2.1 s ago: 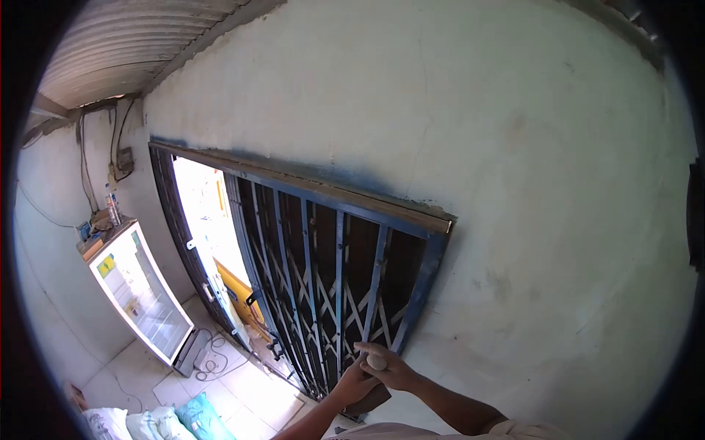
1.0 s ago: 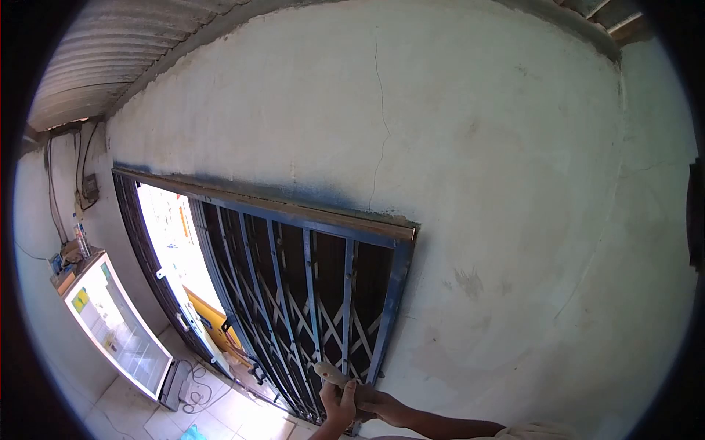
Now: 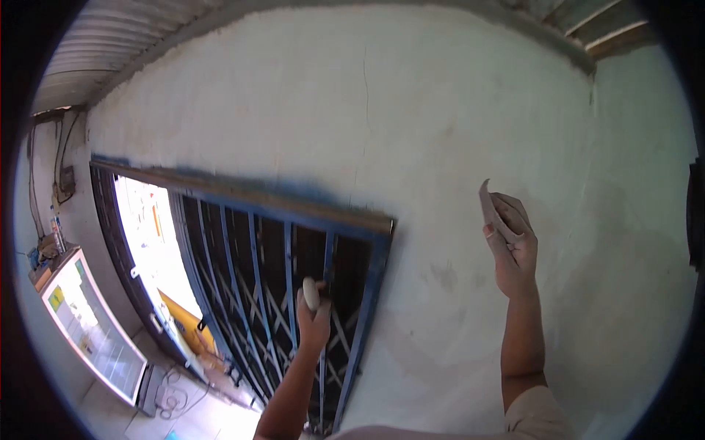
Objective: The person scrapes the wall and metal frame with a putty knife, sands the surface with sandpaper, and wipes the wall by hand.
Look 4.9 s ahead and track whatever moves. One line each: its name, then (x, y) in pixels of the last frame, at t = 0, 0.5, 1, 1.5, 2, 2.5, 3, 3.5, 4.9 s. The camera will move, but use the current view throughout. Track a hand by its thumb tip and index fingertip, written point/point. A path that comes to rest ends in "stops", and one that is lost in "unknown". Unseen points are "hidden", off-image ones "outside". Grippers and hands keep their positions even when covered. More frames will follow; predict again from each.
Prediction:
putty knife with pale handle: (312, 295) (307, 292) (310, 284) stops
folded sheet of sandpaper: (496, 214) (554, 77) (458, 33) (557, 64) (425, 25) (456, 17) (542, 45) (536, 47) (554, 58)
left hand: (324, 304)/(324, 291) (322, 301)/(317, 278) (325, 293)/(328, 279) (327, 281)/(328, 281) (325, 275)/(325, 284) (326, 278)/(324, 285) (326, 279)/(326, 283) stops
right hand: (490, 220)/(488, 198) (555, 85)/(553, 69) (450, 39)/(450, 36) (553, 67)/(551, 54) (426, 38)/(412, 26) (447, 39)/(453, 25) (536, 46)/(546, 48) (532, 55)/(529, 43) (549, 57)/(551, 49)

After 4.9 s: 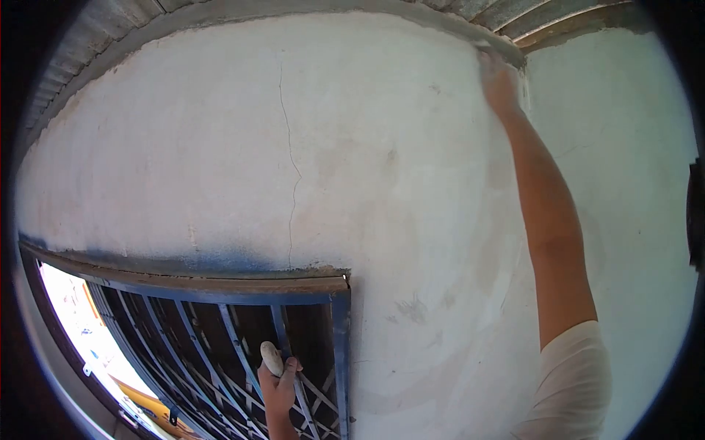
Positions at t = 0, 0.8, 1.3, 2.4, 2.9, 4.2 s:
putty knife with pale handle: (272, 360) (272, 364) (273, 367) (283, 376) (278, 377) hidden
folded sheet of sandpaper: (488, 57) (498, 103) (450, 337) outside outside hidden
left hand: (293, 358)/(289, 358) (294, 364)/(289, 357) (296, 365)/(286, 353) (285, 367)/(276, 358) (277, 358)/(273, 356) outside
right hand: (484, 57)/(483, 48) (499, 103)/(494, 91) (441, 355)/(437, 341) outside outside unknown

